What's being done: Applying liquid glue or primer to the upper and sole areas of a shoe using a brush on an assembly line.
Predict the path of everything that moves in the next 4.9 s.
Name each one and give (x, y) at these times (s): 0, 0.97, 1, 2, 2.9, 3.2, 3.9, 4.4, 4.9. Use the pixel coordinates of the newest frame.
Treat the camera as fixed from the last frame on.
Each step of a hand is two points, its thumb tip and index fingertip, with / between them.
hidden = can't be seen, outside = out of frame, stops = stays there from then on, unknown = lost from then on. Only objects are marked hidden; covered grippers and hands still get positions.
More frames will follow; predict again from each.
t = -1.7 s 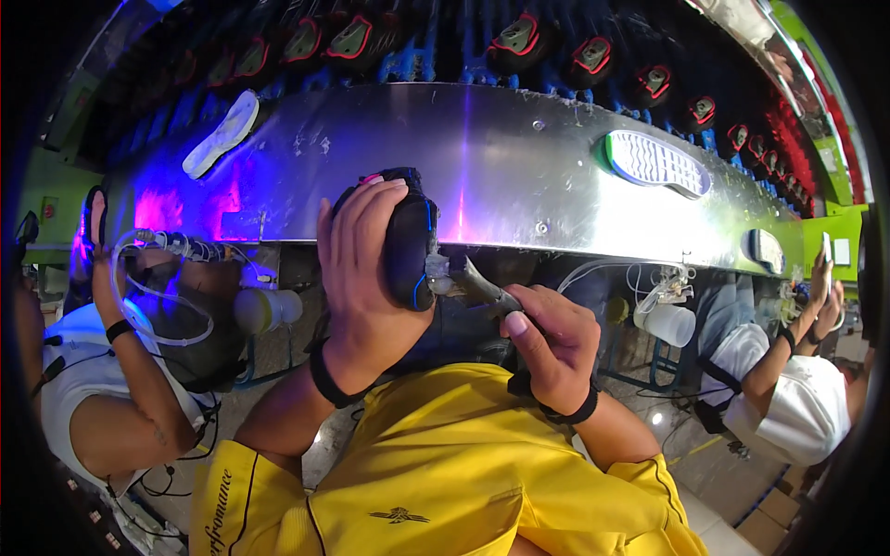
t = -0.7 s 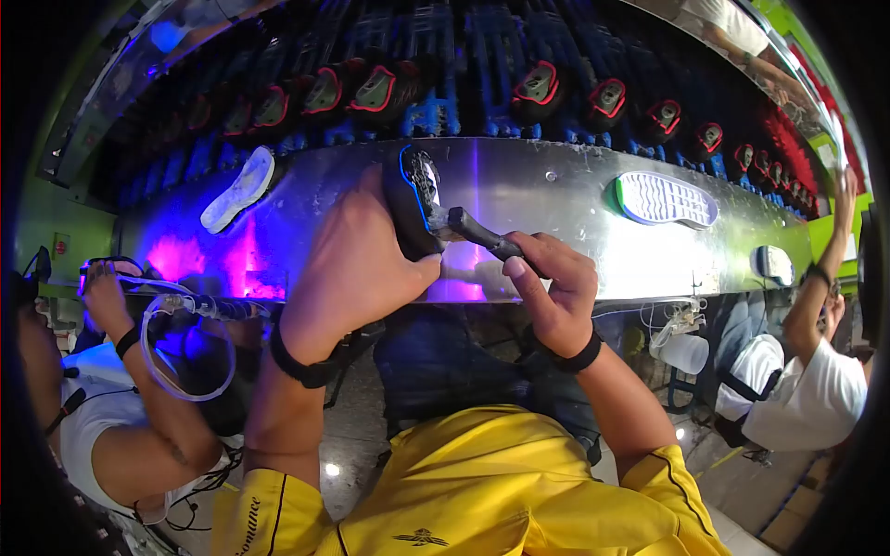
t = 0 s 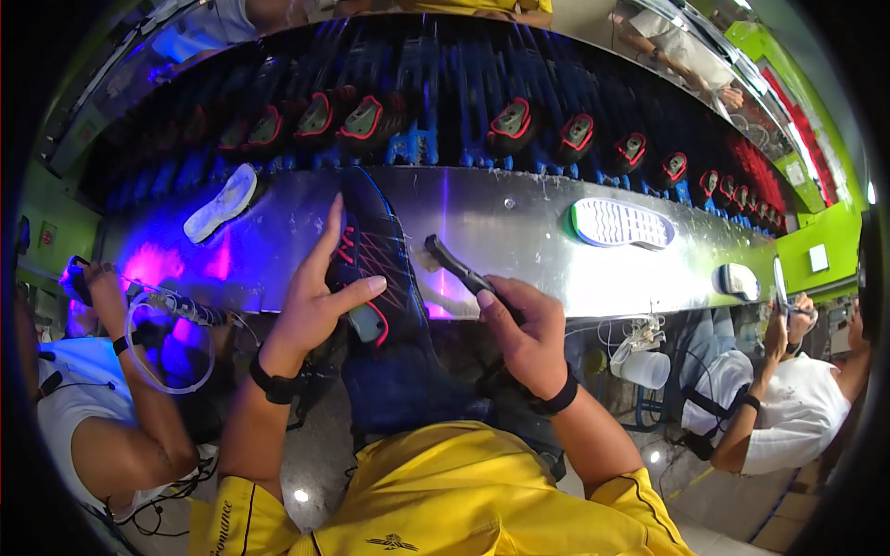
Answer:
black-handled glue brush: (462, 271) (472, 303) (474, 306) (499, 239) (499, 266) (524, 268) (509, 266) (482, 277) (568, 244)
black shoe upper with red trim: (375, 264) (392, 278) (391, 275) (419, 261) (404, 268) (415, 269) (403, 272) (403, 248) (447, 134)
left hand: (383, 285)/(339, 195) (382, 283)/(369, 212) (379, 279)/(368, 210) (363, 248)/(410, 264) (381, 278)/(419, 302) (390, 273)/(436, 296) (378, 275)/(421, 291) (380, 243)/(411, 210) (435, 142)/(437, 109)
right hand: (480, 298)/(481, 283) (508, 329)/(507, 314) (510, 331)/(508, 316) (554, 262)/(553, 231) (533, 282)/(533, 257) (549, 289)/(547, 263) (530, 286)/(528, 264) (501, 297)/(504, 283) (572, 275)/(559, 267)

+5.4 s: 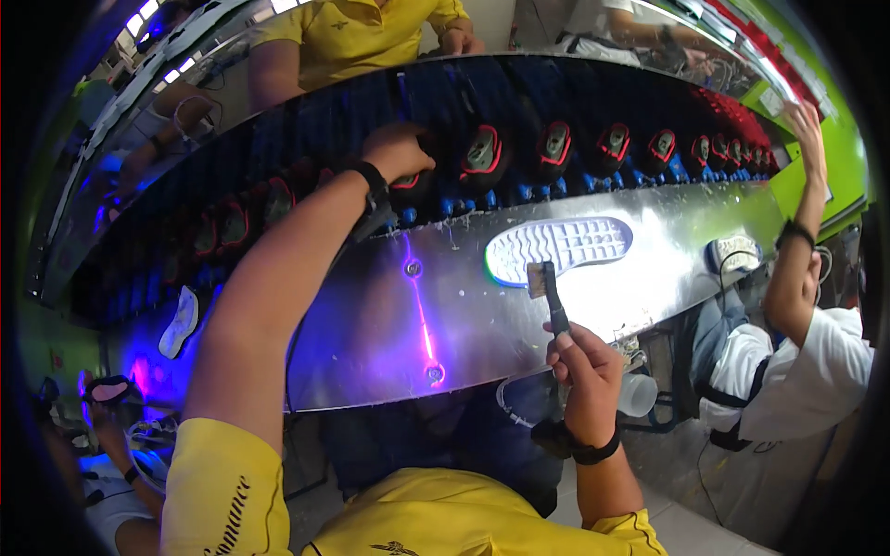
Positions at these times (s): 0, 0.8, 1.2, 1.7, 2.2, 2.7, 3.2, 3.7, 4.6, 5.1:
black-handled glue brush: (552, 300) (514, 308) (450, 328) (366, 359) (340, 379) (338, 397) (339, 435) (352, 431) (344, 417) (311, 341)
black shoe upper with red trim: (410, 167) (380, 195) stops
black shoe upper with red trim: (278, 202) (274, 217) (230, 322) (278, 427) (283, 435) (279, 436) (281, 431) (287, 411) (282, 396) (265, 346)
left hand: (429, 165)/(426, 142) (272, 185)/(274, 181) (253, 333)/(230, 282) (309, 431)/(260, 394) (314, 438)/(267, 416) (309, 438)/(266, 416) (313, 436)/(264, 402) (309, 411)/(262, 368) (301, 402)/(256, 352) (285, 373)/(253, 315)
right hand: (559, 339)/(546, 327) (524, 357)/(516, 341) (469, 364)/(469, 351) (391, 384)/(397, 390) (361, 397)/(371, 396) (362, 419)/(368, 415) (363, 459)/(365, 446) (379, 465)/(378, 445) (369, 455)/(371, 433) (340, 371)/(340, 349)

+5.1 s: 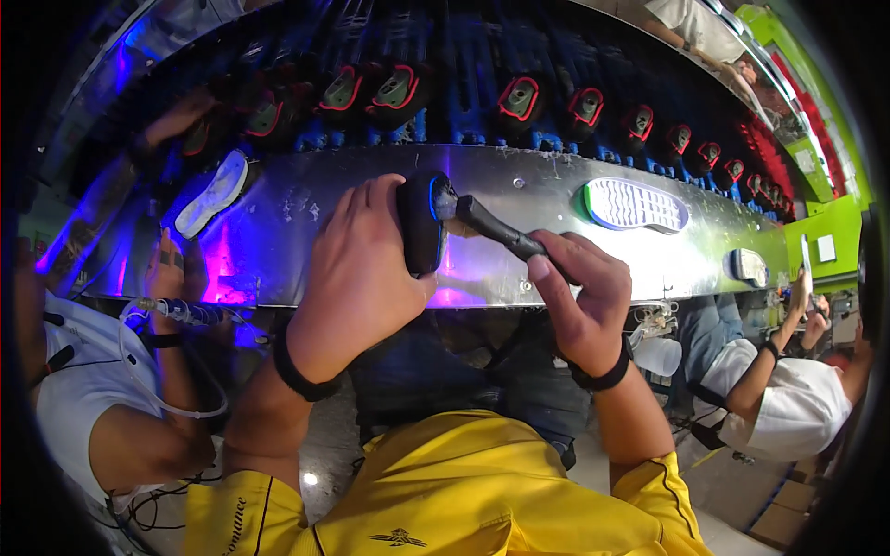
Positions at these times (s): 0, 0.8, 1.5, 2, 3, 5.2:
black-handled glue brush: (494, 227) (471, 240) (497, 257) (522, 274) (519, 318) (593, 258)
black shoe upper with red trim: (423, 222) (382, 177) (435, 292) (456, 304) (430, 269) (524, 241)
left hand: (411, 259)/(401, 183) (384, 226)/(362, 139) (436, 318)/(412, 225) (460, 343)/(432, 235) (425, 263)/(406, 199) (496, 225)/(512, 207)
right hand: (530, 263)/(528, 241) (494, 269)/(492, 263) (518, 292)/(506, 287) (553, 308)/(551, 289) (561, 344)/(557, 320) (609, 286)/(602, 276)

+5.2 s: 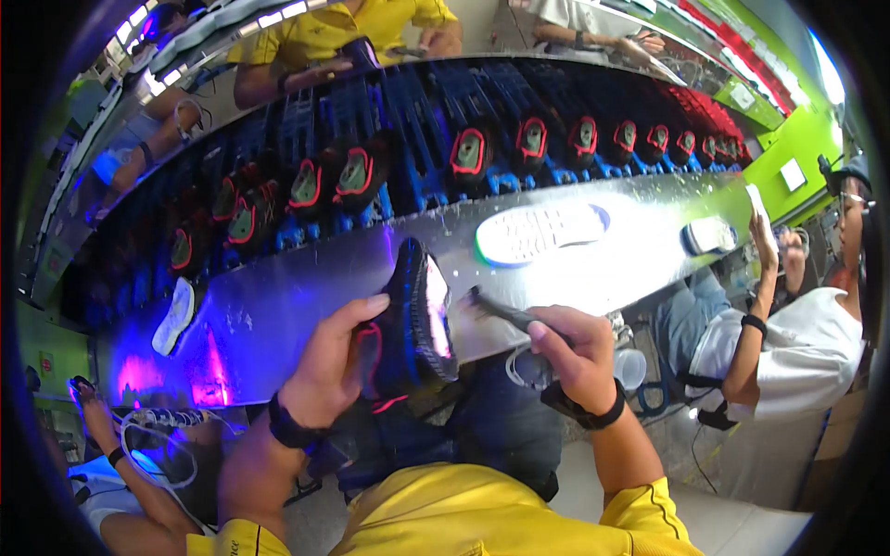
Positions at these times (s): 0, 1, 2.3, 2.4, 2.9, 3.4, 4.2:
black-handled glue brush: (502, 311) (531, 288) (543, 302) (520, 304) (418, 330) (341, 351) (324, 385)
black shoe upper with red trim: (413, 320) (413, 151) stops
black shoe upper with red trim: (306, 186) (307, 189) (296, 385) (271, 388) (249, 367) (266, 423) (282, 432)
left hand: (385, 310)/(410, 282) (333, 181)/(330, 158) (301, 388)/(301, 336) (262, 375)/(280, 336) (300, 378)/(240, 323) (297, 422)/(252, 397) (308, 434)/(267, 419)
right hand: (525, 336)/(519, 325) (549, 312)/(538, 305) (555, 337)/(537, 327) (540, 338)/(523, 329) (442, 361)/(436, 353) (366, 374)/(368, 374) (349, 403)/(351, 395)

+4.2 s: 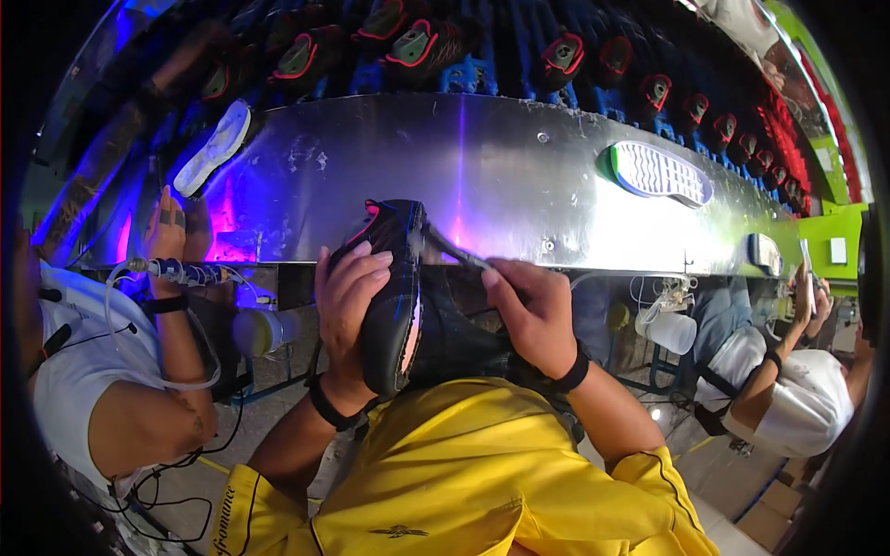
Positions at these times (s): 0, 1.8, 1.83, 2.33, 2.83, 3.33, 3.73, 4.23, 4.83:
black-handled glue brush: (452, 250) (480, 190) (477, 192) (464, 209) (523, 182) (535, 219) (531, 243) (541, 239) (567, 261)
black shoe upper with red trim: (392, 295) (407, 174) (405, 172) (386, 154) (439, 238) (455, 257) (457, 250) (458, 244) (450, 216)
left hand: (412, 309)/(381, 271) (417, 216)/(411, 148) (417, 216)/(408, 148) (392, 213)/(379, 136) (452, 323)/(406, 185) (464, 342)/(426, 199) (467, 324)/(430, 180) (471, 283)/(437, 178) (434, 186)/(425, 142)
right hand: (484, 278)/(480, 272) (516, 223)/(508, 198) (510, 222)/(502, 198) (489, 237)/(489, 217) (556, 226)/(544, 211) (573, 259)/(566, 237) (563, 281)/(557, 258) (583, 277)/(581, 253) (616, 293)/(613, 267)

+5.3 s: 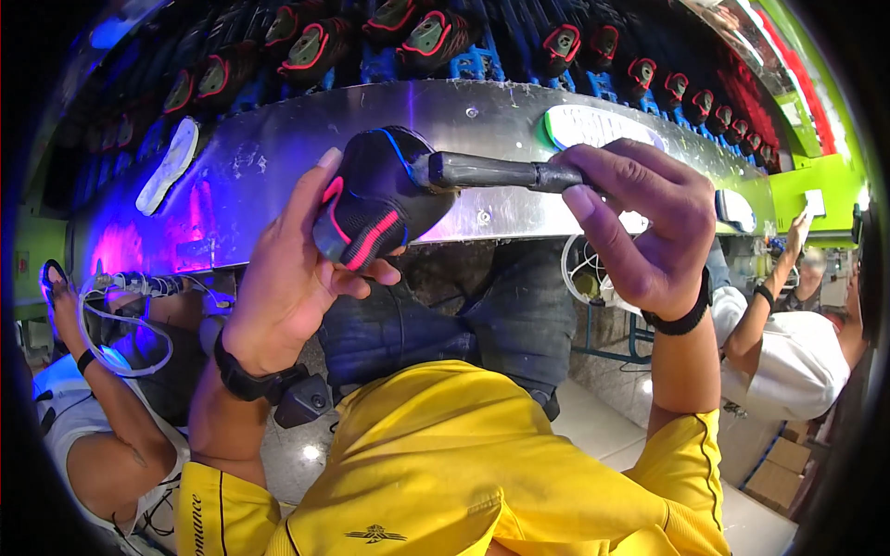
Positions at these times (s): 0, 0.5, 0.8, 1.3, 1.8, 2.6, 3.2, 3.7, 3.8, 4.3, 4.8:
black-handled glue brush: (494, 172) (500, 158) (508, 178) (527, 163) (609, 173) (580, 176) (419, 182) (366, 211) (362, 223) (375, 268) (414, 247)
black shoe upper with red trim: (382, 195) (371, 200) (378, 206) (442, 206) (531, 35) stops
black shoe upper with red trim: (309, 49) (309, 49) (309, 49) (309, 49) (309, 49) (382, 33) (304, 215) (316, 275) (315, 276) (319, 263) (351, 223)
left hand: (342, 187)/(363, 171) (350, 215)/(397, 237) (366, 223)/(415, 249) (392, 182)/(445, 182) (540, 34)/outside outside (323, 238)/(285, 163) (325, 291)/(290, 253) (323, 289)/(287, 254) (328, 284)/(298, 222) (343, 237)/(313, 164)
right hand: (570, 193)/(569, 157) (562, 182)/(558, 144) (550, 196)/(547, 168) (561, 194)/(560, 183) (621, 205)/(618, 198) (594, 209)/(591, 201) (449, 212)/(447, 215) (390, 230)/(396, 228) (390, 245)/(393, 246) (408, 295)/(405, 282) (450, 286)/(447, 256)

